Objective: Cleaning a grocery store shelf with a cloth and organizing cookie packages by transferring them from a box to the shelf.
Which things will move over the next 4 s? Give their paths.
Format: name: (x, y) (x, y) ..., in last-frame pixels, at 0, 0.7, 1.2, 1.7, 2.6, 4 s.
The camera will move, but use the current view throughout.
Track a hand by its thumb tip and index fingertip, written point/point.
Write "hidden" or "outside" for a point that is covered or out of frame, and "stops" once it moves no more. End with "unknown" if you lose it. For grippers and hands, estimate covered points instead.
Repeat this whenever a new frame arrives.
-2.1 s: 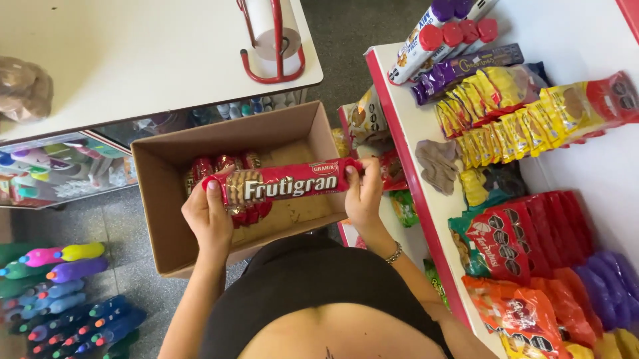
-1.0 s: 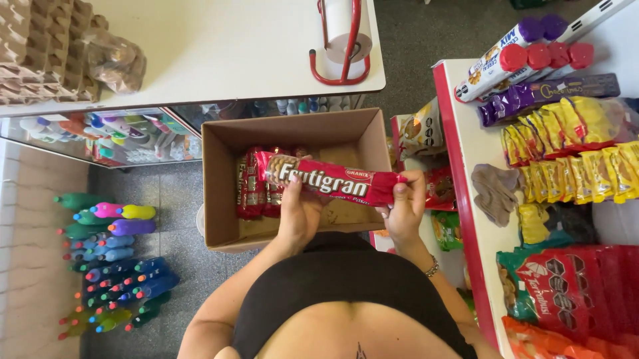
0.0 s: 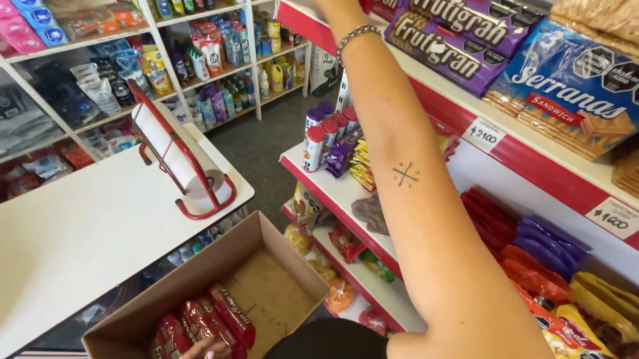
red Frutigran cookie package: (270, 139) outside hidden hidden hidden hidden
red Frutigran cookie package: (210, 324) (210, 324) (210, 324) (205, 330) (249, 301) (249, 300)

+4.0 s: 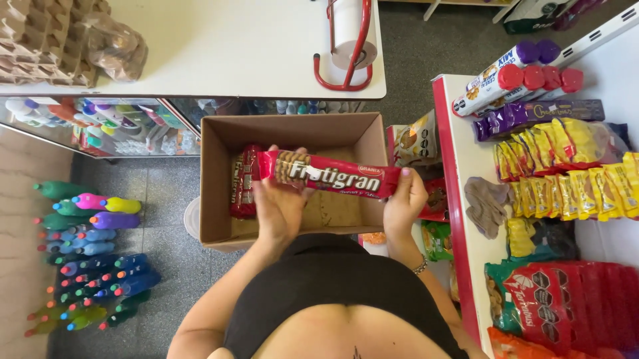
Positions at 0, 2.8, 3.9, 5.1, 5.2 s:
red Frutigran cookie package: (251, 172) (251, 172) (306, 186) (364, 183) (359, 188)
left hand: (248, 179)/(273, 150) (265, 179)/(267, 177) (301, 186)/(311, 173) (288, 169)/(308, 170) (290, 170)/(306, 177)
right hand: (408, 166)/(390, 184) outside (367, 198)/(369, 179) (440, 179)/(430, 191) (439, 181)/(426, 196)

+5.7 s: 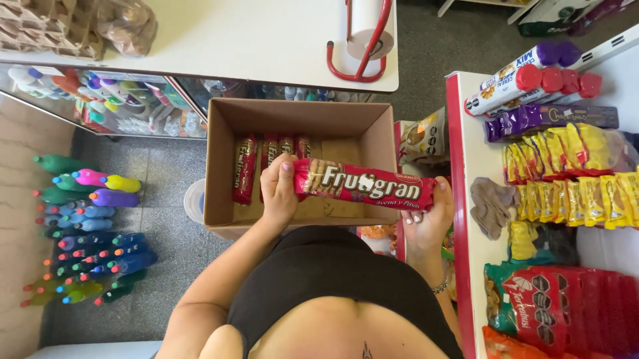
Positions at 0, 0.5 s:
left hand: (285, 159)/(299, 178) (283, 167)/(307, 152)

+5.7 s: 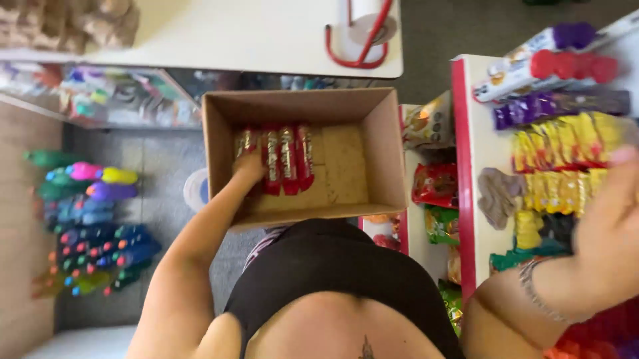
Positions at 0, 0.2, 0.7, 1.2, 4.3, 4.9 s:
red Frutigran cookie package: (271, 160) (266, 154) (292, 154) (317, 162) hidden hidden
red Frutigran cookie package: (246, 148) (246, 148) (246, 148) (246, 148) (252, 159) (274, 165)
left hand: (272, 170)/(264, 151) (267, 159)/(261, 154) (301, 159)/(292, 163) (284, 183)/(304, 157) (260, 171)/(252, 172) (279, 174)/(259, 166)
right hand: (562, 156)/(591, 121) (403, 195)/(405, 170) (367, 215)/(364, 199) (384, 173)/(378, 168) unknown

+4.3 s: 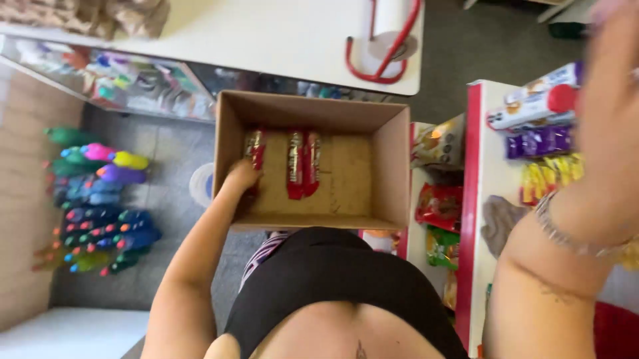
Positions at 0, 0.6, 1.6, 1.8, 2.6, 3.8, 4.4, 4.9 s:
red Frutigran cookie package: (255, 157) (275, 166) (338, 190) (347, 194) (336, 183) (339, 227) (360, 178) (345, 179)
small white paper scrap: hidden hidden (364, 199) (382, 212) hidden hidden hidden hidden
left hand: (262, 169)/(254, 170) (279, 175)/(261, 164) (328, 200)/(343, 179) (331, 205)/(352, 181) (332, 198)/(344, 173) (347, 216)/(361, 208) (290, 172)/(310, 165) (274, 172)/(291, 161)

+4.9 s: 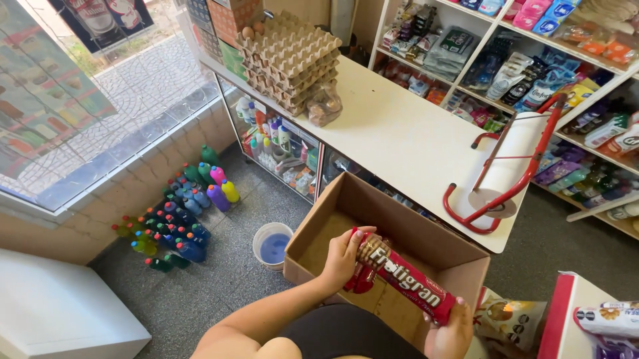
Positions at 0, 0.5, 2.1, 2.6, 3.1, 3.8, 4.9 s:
red Frutigran cookie package: (404, 276) (419, 280) outside hidden hidden hidden hidden
red Frutigran cookie package: (399, 248) (399, 248) (399, 248) (399, 248) (399, 248) (373, 264) (391, 277)
left hand: (360, 230)/(374, 231) (374, 225)/(358, 236) unknown
right hand: (464, 301)/(450, 302) (494, 322)/(475, 331) outside unknown

